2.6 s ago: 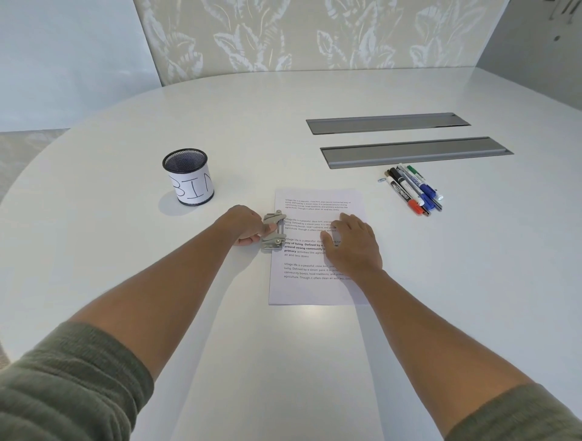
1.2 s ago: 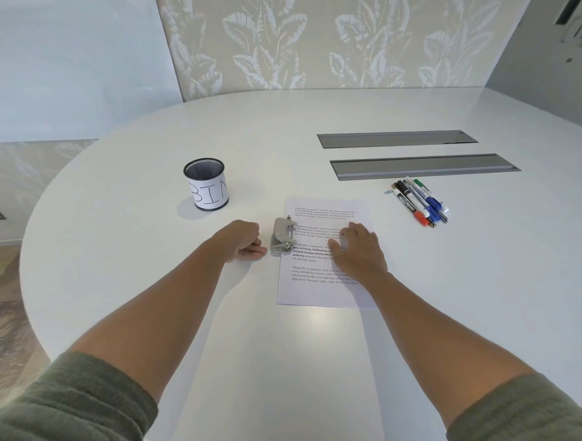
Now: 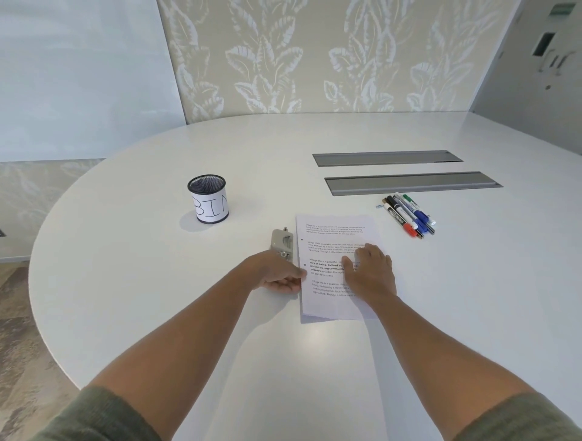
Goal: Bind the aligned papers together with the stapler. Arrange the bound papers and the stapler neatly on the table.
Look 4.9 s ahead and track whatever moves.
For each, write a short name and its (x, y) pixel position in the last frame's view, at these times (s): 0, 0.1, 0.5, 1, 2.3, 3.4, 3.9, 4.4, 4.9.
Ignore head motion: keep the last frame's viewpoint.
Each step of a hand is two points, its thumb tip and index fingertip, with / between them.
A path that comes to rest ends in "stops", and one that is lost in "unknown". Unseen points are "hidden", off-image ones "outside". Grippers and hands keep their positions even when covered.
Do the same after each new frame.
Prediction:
printed white paper stack: (339, 265) (342, 265) (351, 260) (353, 225) (361, 188) (328, 177) (313, 192) (306, 189) (298, 189)
left hand: (304, 276)/(302, 276) (308, 274)/(307, 274) (307, 260)/(309, 267) (301, 230)/(306, 232) (319, 241)/(315, 231) (295, 215)/(302, 211) (286, 212)/(288, 205) (287, 220)/(277, 210) (283, 219)/(269, 209)
right hand: (347, 257)/(356, 256) (349, 258)/(359, 258) (363, 255)/(376, 249) (386, 235)/(402, 230) (389, 249)/(388, 244) (373, 214)/(369, 205) (353, 211)/(355, 203) (343, 216)/(344, 212) (334, 212)/(336, 202)

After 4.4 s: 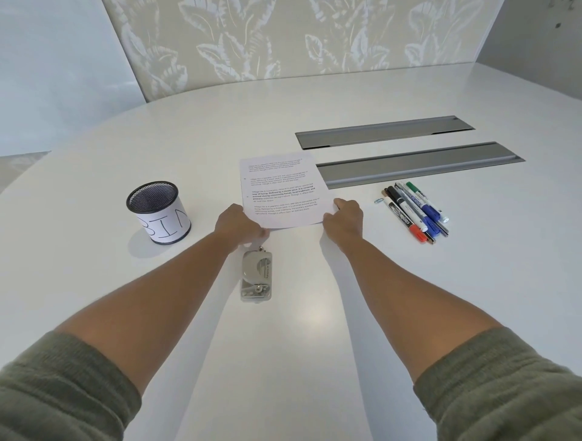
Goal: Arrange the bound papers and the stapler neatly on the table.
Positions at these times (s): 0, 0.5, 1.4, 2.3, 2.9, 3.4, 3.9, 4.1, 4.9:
grey metal hole punch: (256, 275) (256, 275) (256, 275) (256, 275) (256, 275) (256, 276) (256, 276) (256, 277) (197, 282)
left hand: (263, 233)/(249, 221) (259, 230)/(241, 217) (256, 224)/(231, 211) (251, 221)/(237, 217) (241, 237)/(242, 249) (241, 252)/(241, 278) (247, 253)/(241, 274) (248, 253)/(242, 277) (188, 266)/(185, 279)
right hand: (333, 220)/(335, 216) (322, 214)/(325, 199) (321, 217)/(316, 210) (322, 226)/(322, 213) (303, 251)/(308, 239) (294, 273)/(299, 259) (294, 278)/(299, 260) stops

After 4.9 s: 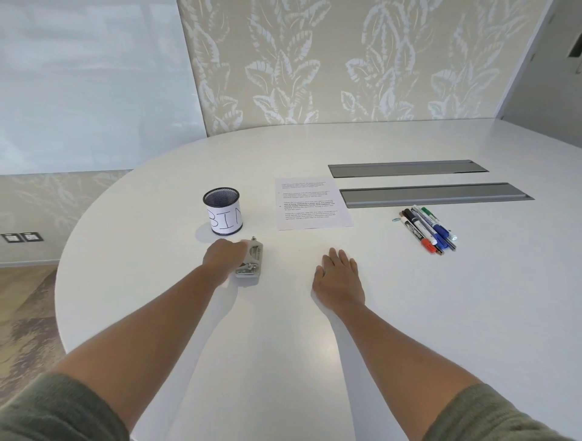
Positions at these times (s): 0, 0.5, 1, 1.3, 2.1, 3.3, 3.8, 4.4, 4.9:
grey metal hole punch: (249, 258) (204, 268) (202, 275) stops
left hand: (243, 246)/(239, 257) (194, 259)/(193, 269) (194, 265)/(192, 276) (194, 265)/(190, 275) (290, 274)/(291, 270) (274, 265)/(284, 268) (274, 265)/(284, 268) (249, 217)/(241, 226) (217, 187)/(219, 194)
right hand: (323, 267)/(326, 256) (323, 268)/(326, 256) (323, 268)/(326, 256) (322, 268)/(326, 258) (314, 264)/(313, 259) (303, 250)/(298, 251) (303, 254)/(302, 252) (263, 215)/(257, 220) (231, 187)/(228, 192)

